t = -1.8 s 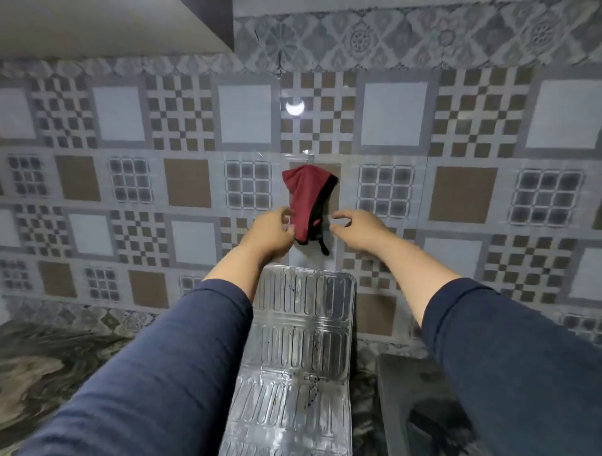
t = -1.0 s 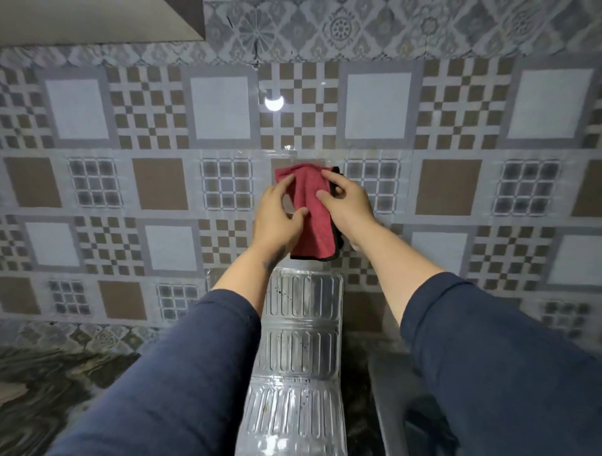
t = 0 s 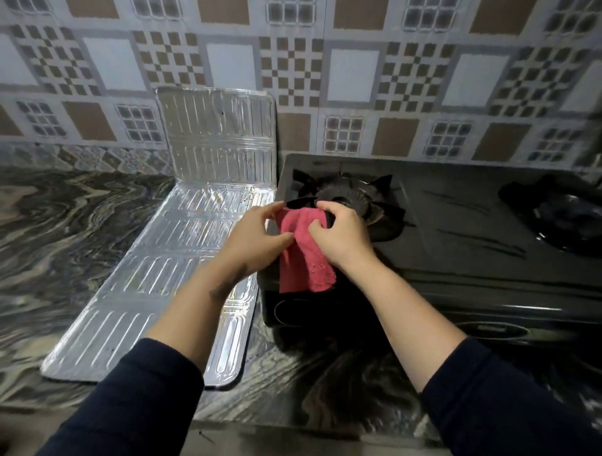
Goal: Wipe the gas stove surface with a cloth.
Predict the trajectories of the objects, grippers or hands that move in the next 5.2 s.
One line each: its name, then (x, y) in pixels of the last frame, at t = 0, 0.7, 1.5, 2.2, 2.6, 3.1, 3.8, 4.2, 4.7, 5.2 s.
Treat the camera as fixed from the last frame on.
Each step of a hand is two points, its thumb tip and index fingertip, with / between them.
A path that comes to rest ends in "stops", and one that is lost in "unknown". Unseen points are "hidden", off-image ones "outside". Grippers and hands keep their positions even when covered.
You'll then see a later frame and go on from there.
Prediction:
red cloth with black trim: (305, 249) (320, 272) (493, 290) outside outside (532, 273) outside outside (516, 262) (474, 204)
left hand: (293, 237)/(284, 204) (309, 245)/(318, 232) (444, 260)/(454, 254) (598, 256)/outside (585, 255)/(584, 240) (518, 227)/(525, 217) outside outside (508, 220)/(512, 206) (443, 186)/(442, 174)
right hand: (313, 222)/(316, 204) (310, 262)/(315, 241) (481, 265)/(488, 246) outside outside (506, 256)/(517, 233) outside outside (496, 243)/(496, 225) (457, 194)/(458, 181)

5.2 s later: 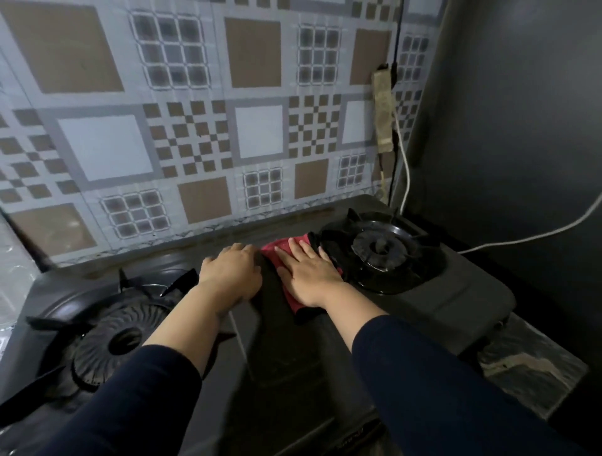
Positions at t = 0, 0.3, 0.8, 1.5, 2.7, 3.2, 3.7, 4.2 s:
red cloth with black trim: (297, 273) (285, 245) (302, 219) (328, 210) (280, 341) (254, 255) (222, 257) (151, 262)
left hand: (257, 265)/(257, 245) (251, 243)/(249, 224) (259, 232)/(256, 212) (259, 226)/(257, 207) (228, 285)/(196, 260) (222, 277)/(193, 257) (123, 292)/(94, 275) (89, 296)/(51, 279)
right hand: (278, 265)/(277, 245) (267, 238)/(271, 221) (287, 210)/(305, 199) (308, 205)/(335, 194) (257, 339)/(247, 306) (238, 249)/(234, 233) (203, 255)/(195, 238) (101, 258)/(114, 249)

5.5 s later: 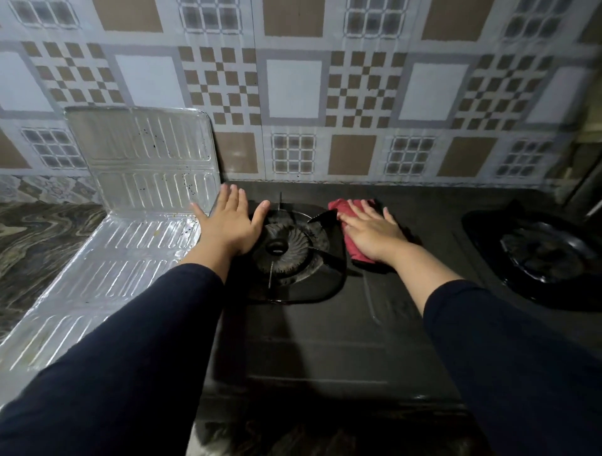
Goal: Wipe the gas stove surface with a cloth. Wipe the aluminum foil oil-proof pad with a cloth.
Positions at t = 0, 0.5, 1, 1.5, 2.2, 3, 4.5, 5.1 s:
red cloth with black trim: (359, 231) (376, 304) (266, 361) (96, 402) (104, 394) (31, 443) (34, 359) (44, 363)
left hand: (266, 203)/(240, 187) (257, 203)/(239, 193) (167, 276)/(164, 264) outside outside outside outside outside
right hand: (347, 222)/(336, 209) (354, 285)/(345, 259) (250, 364)/(248, 327) (66, 394)/(31, 380) (67, 405)/(60, 380) outside outside (15, 366)/(20, 343)

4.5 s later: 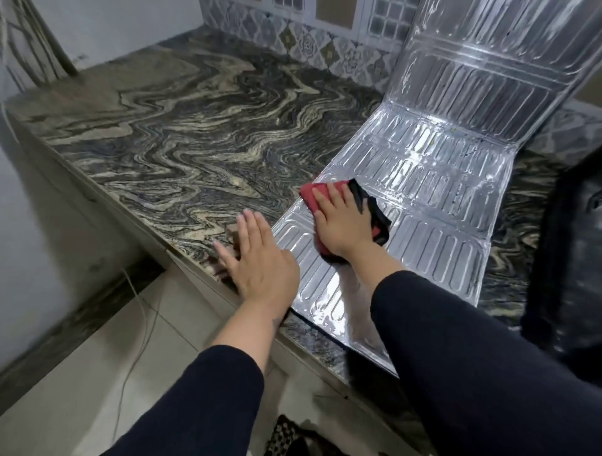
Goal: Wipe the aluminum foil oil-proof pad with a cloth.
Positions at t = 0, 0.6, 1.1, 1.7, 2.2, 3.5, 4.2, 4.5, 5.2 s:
red cloth with black trim: (342, 218) (354, 226) (364, 229) (363, 228) (356, 175) (385, 255) (419, 209) (379, 248) (361, 222)
ribbed aluminum foil pad: (409, 207) (409, 207) (401, 222) (370, 245) (373, 237) (343, 251) (317, 258) (278, 287) (251, 293)
left hand: (277, 245)/(253, 210) (327, 227)/(303, 200) (294, 236)/(275, 205) (315, 203)/(304, 179) (327, 199)/(303, 174) (352, 194)/(338, 173) (342, 205)/(326, 178) (307, 228)/(294, 197) (287, 217)/(282, 192)
right hand: (316, 208)/(315, 189) (343, 217)/(336, 198) (357, 220)/(344, 200) (351, 216)/(347, 197) (346, 165)/(340, 149) (369, 243)/(363, 217) (402, 196)/(406, 177) (362, 236)/(364, 212) (342, 210)/(344, 188)

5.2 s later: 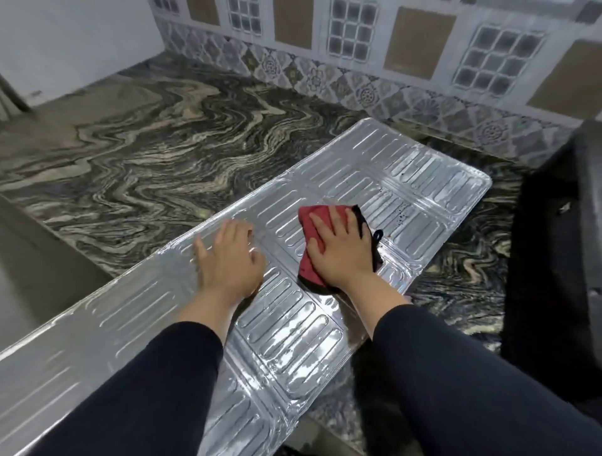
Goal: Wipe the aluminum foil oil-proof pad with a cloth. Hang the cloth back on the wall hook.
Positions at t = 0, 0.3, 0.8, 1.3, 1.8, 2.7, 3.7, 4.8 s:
red cloth with black trim: (333, 246) (343, 251) (416, 186) (348, 204) (359, 152) (413, 202) outside outside
ribbed aluminum foil pad: (224, 334) (282, 291) (293, 288) stops
left hand: (257, 249)/(250, 222) (299, 217)/(287, 197) (302, 219)/(286, 195) (303, 219)/(288, 194) (303, 217)/(286, 194) (303, 219)/(285, 194) outside outside
right hand: (312, 236)/(314, 212) (322, 246)/(319, 222) (402, 182)/(411, 167) (324, 200)/(322, 181) (349, 146)/(352, 135) (409, 196)/(414, 180) outside/(541, 14) outside

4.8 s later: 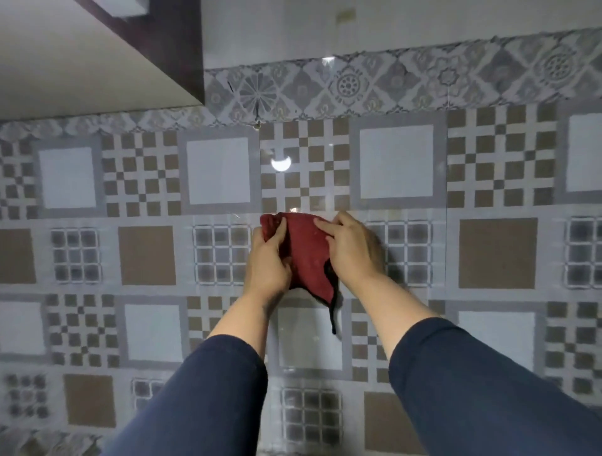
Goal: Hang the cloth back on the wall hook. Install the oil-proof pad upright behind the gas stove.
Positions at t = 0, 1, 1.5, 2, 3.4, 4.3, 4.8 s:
red cloth with black trim: (305, 254) (289, 299) (289, 299) (289, 299) (289, 299) hidden hidden
left hand: (283, 258)/(284, 216) outside unknown
right hand: (319, 225)/(321, 237) outside unknown

